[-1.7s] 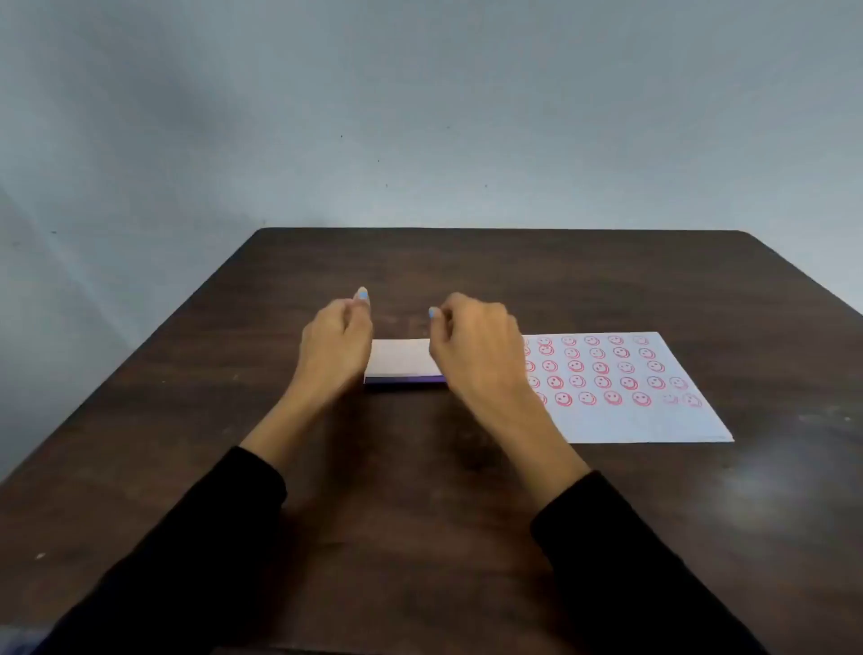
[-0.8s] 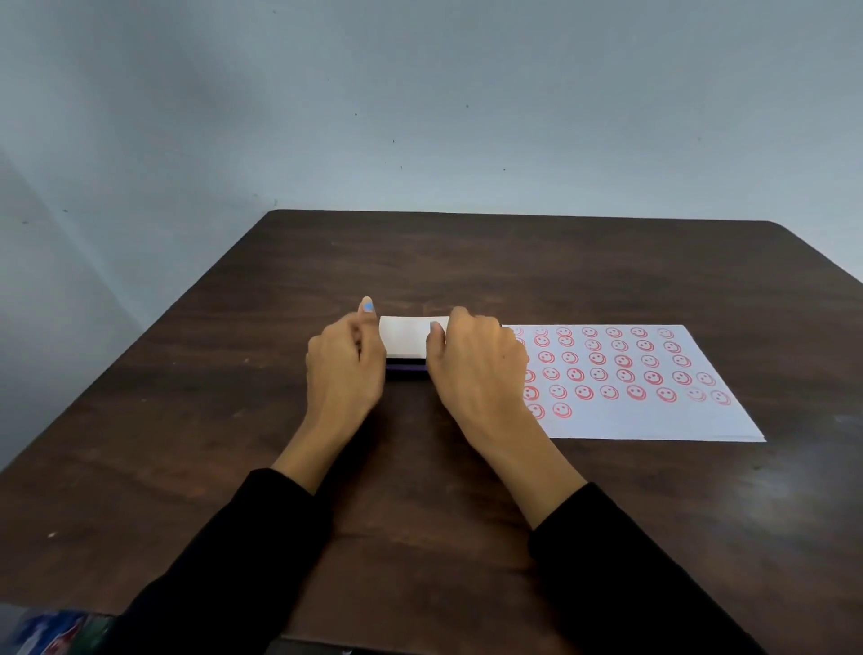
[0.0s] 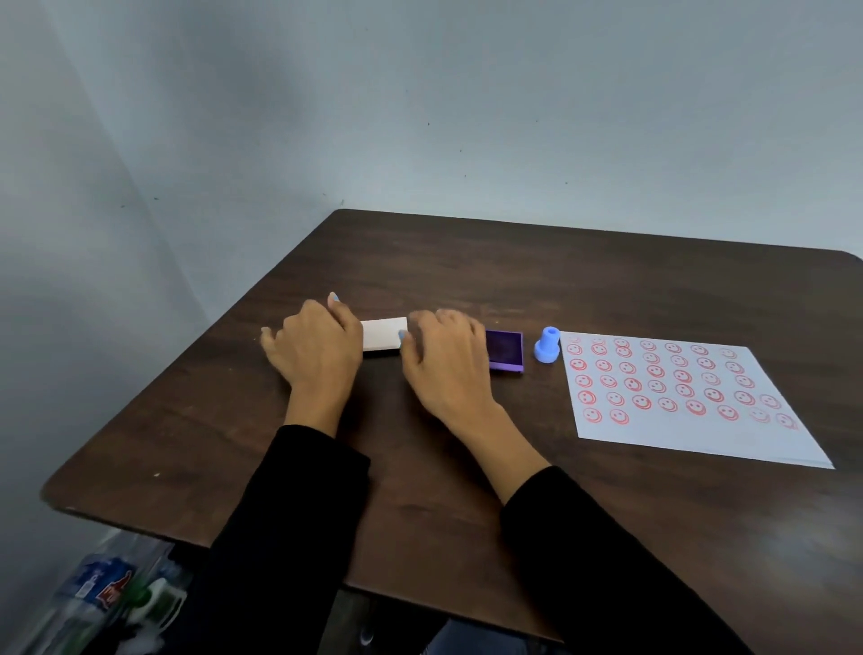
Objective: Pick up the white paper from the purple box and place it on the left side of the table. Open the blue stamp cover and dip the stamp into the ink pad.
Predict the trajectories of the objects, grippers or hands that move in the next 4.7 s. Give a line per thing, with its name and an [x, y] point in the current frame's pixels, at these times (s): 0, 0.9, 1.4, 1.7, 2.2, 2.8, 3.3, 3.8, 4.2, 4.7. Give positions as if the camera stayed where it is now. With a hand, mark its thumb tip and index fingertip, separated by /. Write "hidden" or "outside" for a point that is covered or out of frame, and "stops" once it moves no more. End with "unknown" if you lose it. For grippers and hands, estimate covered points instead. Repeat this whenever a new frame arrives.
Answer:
white folded paper cover: [380, 335] [361, 337] stops
small blue stamp: [547, 344] [546, 318] [543, 318] [544, 322] [559, 320] [599, 288] [576, 296] [507, 324] [484, 350] [484, 353]
round blue stamp cap: [546, 357] [541, 327] [539, 328] [540, 331] [553, 335] [570, 381] stops
left hand: [327, 296]/[316, 324] [542, 334]/[525, 314] [535, 331]/[523, 315] [540, 337]/[527, 328] [552, 342]/[544, 333] [511, 378]/[472, 302] [501, 392]/[482, 344] [489, 395]/[489, 347] [486, 396]/[488, 350] [485, 401]/[490, 356]
right hand: [406, 329]/[412, 316] [544, 310]/[549, 300] [529, 309]/[546, 298] [536, 319]/[545, 300] [558, 323]/[551, 293] [604, 289]/[595, 275] [580, 285]/[568, 280] [502, 319]/[505, 301] [473, 352]/[475, 330] [464, 359]/[478, 346]

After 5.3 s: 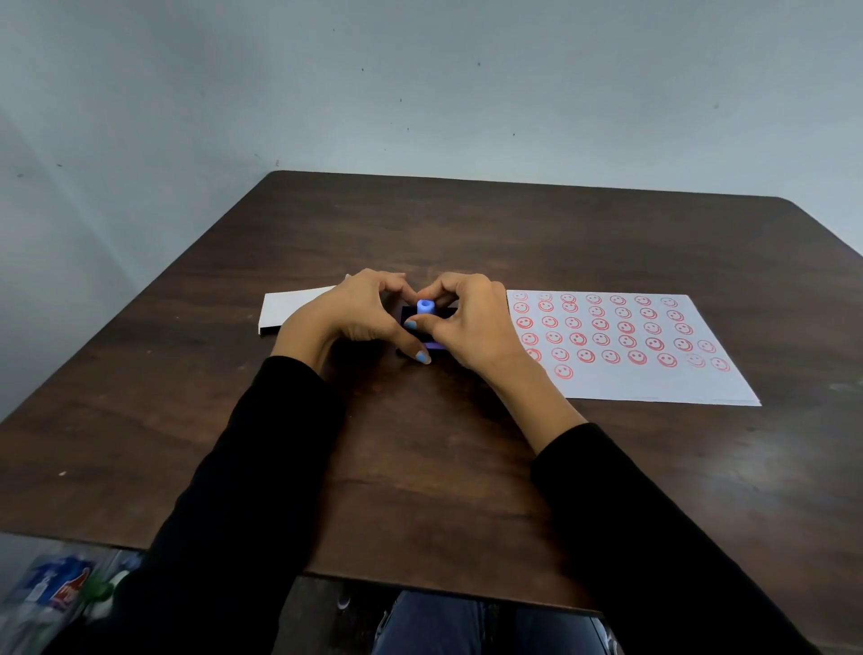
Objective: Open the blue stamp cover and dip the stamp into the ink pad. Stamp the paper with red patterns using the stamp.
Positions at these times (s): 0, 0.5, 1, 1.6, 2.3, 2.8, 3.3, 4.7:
small blue stamp: [425, 315] [424, 315] [425, 314] [548, 255] [603, 251] [623, 325] [612, 358] [602, 362]
left hand: [426, 366]/[433, 320] [423, 368]/[430, 320] [427, 368]/[433, 322] [483, 331]/[468, 283] [547, 363]/[539, 296] [562, 381]/[560, 315] [557, 384]/[568, 322] [555, 384]/[566, 321]
right hand: [409, 320]/[419, 306] [408, 321]/[418, 306] [406, 319]/[422, 306] [555, 240]/[562, 234] [615, 241]/[589, 242] [628, 313]/[629, 300] [604, 348]/[613, 336] [581, 359]/[602, 351]

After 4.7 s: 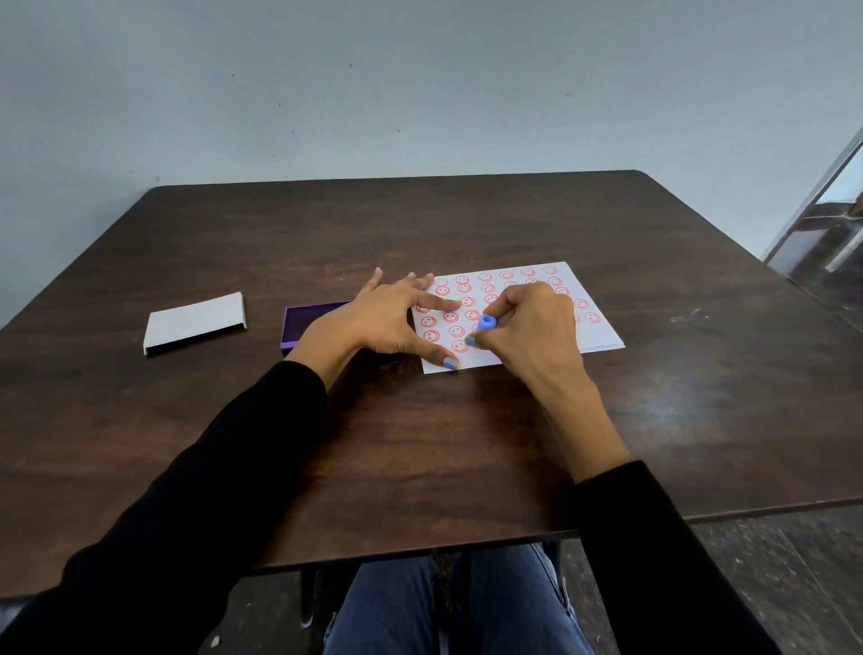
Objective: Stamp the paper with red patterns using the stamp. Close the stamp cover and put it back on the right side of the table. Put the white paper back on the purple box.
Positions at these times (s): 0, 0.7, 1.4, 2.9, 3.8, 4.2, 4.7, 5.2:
small blue stamp: [485, 330] [486, 328] [450, 195] [385, 252] [389, 275] [393, 295] [386, 301] [386, 301]
round blue stamp cap: [386, 320] [386, 320] [386, 320] [371, 259] [385, 289] [387, 301] [390, 316] [390, 316]
left hand: [452, 357]/[459, 299] [452, 356]/[459, 299] [392, 341]/[383, 307] [382, 260]/[374, 241] [341, 266]/[352, 221] [315, 245]/[311, 204] [123, 306]/[80, 282] [148, 336]/[117, 317]
right hand: [468, 330]/[485, 320] [469, 324]/[484, 314] [440, 192]/[454, 191] [381, 247]/[390, 246] [388, 275]/[386, 264] [383, 299]/[385, 283] [232, 280]/[251, 262] [194, 304]/[215, 276]

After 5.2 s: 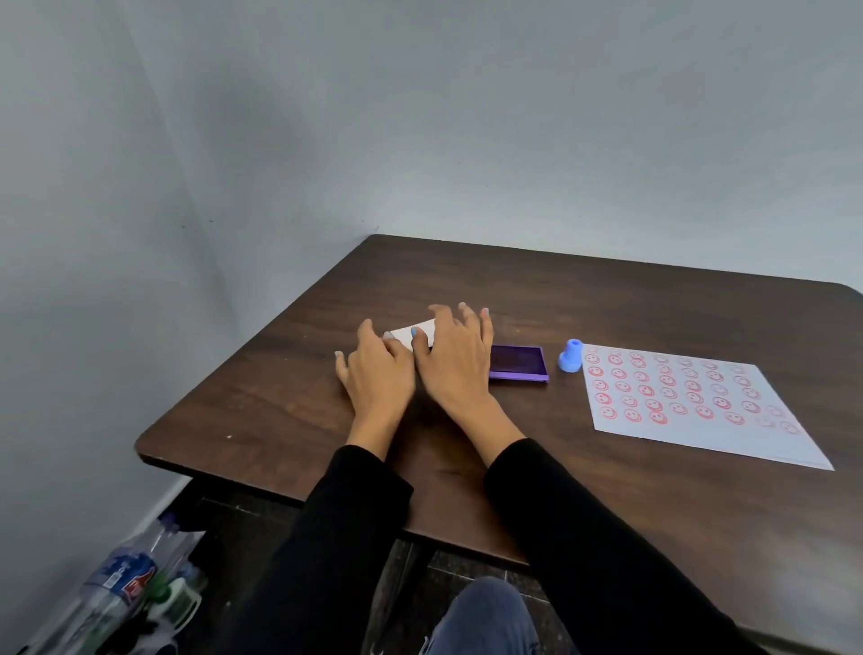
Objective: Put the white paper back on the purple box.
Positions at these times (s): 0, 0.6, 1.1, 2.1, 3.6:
white folded paper cover: [415, 336] [433, 322] [510, 346] [509, 356] [515, 361]
left hand: [382, 339]/[361, 321] [404, 338]/[383, 306] [473, 335]/[453, 317] [471, 354]/[472, 336] [502, 356]/[503, 318]
right hand: [419, 324]/[433, 306] [458, 312]/[468, 303] [548, 351]/[545, 343] [539, 361]/[539, 360] [626, 333]/[632, 322]

